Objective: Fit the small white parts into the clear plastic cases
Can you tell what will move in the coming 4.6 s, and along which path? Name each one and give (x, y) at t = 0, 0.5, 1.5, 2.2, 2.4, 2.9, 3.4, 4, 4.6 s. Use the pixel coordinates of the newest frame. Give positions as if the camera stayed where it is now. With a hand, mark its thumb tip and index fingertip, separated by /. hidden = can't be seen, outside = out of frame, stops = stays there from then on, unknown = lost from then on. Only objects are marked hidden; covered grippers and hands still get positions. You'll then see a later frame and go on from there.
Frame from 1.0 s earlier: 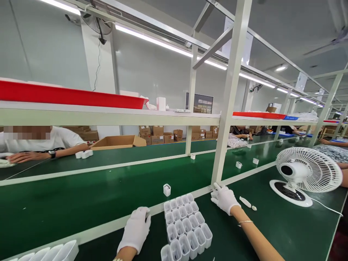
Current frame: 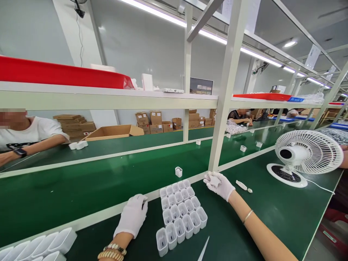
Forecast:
right hand: (210, 173)/(208, 174) (209, 174)/(206, 176) (208, 173)/(205, 175) (207, 174)/(207, 174) (207, 176)/(207, 175) (204, 184)/(205, 181) stops

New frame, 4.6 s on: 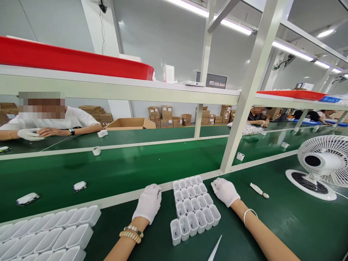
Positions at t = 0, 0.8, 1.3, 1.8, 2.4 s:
right hand: (213, 184)/(215, 180) (219, 194)/(220, 193) (221, 188)/(221, 182) unknown

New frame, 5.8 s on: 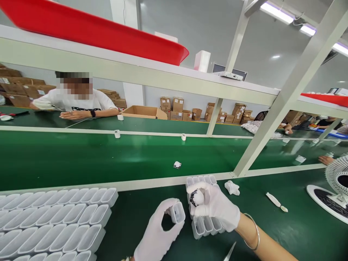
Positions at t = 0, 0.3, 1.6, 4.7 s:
white plastic case: (177, 212) (178, 215) (178, 219) (224, 161)
small white circuit part: (197, 198) (188, 207) (184, 214) hidden
left hand: (179, 219)/(176, 203) (179, 219)/(178, 204) (179, 224)/(182, 208) unknown
right hand: (190, 217)/(189, 195) (190, 215)/(182, 198) (189, 221)/(187, 226) unknown

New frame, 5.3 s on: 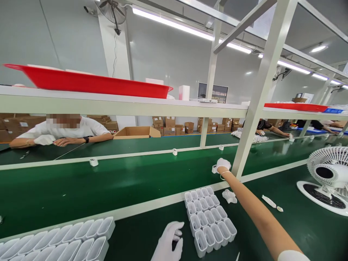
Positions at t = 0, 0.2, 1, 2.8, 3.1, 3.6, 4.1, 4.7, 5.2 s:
white plastic case: (201, 243) (201, 243) (183, 240) (176, 230) (175, 231) (176, 233) (176, 236) (180, 237) (190, 250)
small white circuit part: hidden hidden hidden (185, 223) (185, 226) (185, 229) (184, 231) (185, 237) (192, 247)

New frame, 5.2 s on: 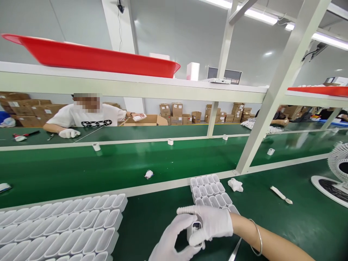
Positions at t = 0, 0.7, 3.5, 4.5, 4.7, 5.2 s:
white plastic case: (194, 230) (183, 221) hidden (219, 160) stops
white plastic case: hidden hidden (200, 211) (187, 214) (187, 217) (188, 218)
small white circuit part: (196, 227) (182, 217) hidden hidden hidden hidden
small white circuit part: (149, 174) (149, 174) (180, 174) (191, 205) (191, 207) (188, 209)
left hand: (192, 243)/(193, 220) (185, 222)/(181, 199) (194, 218)/(195, 221) (190, 217)/(187, 203) (191, 218)/(189, 204) (191, 220)/(191, 206)
right hand: (191, 258)/(176, 211) (186, 253)/(177, 196) (181, 168)/(181, 163) (199, 214)/(199, 213) (198, 215)/(199, 214) (199, 214)/(197, 215)

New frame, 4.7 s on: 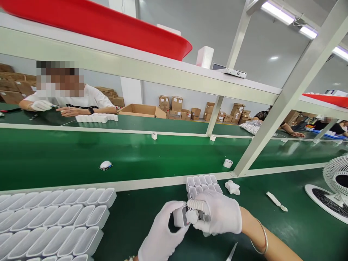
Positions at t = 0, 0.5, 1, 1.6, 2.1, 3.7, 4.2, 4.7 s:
white plastic case: (181, 217) (179, 218) (178, 216) (176, 217) (183, 222) hidden (210, 164) (210, 164)
white plastic case: (193, 192) (193, 192) (193, 192) (193, 192) hidden (187, 212) (184, 212) (181, 212)
small white circuit part: (192, 216) (191, 218) (187, 215) (184, 217) (182, 219) hidden hidden hidden
left hand: (185, 220)/(184, 206) (186, 223)/(187, 207) (182, 219)/(183, 204) (181, 218)/(178, 201) (184, 225)/(179, 205) (188, 218)/(190, 223) unknown
right hand: (195, 219)/(195, 218) (195, 218)/(193, 219) (183, 233)/(186, 205) (185, 240)/(185, 216) (184, 221)/(181, 192) unknown

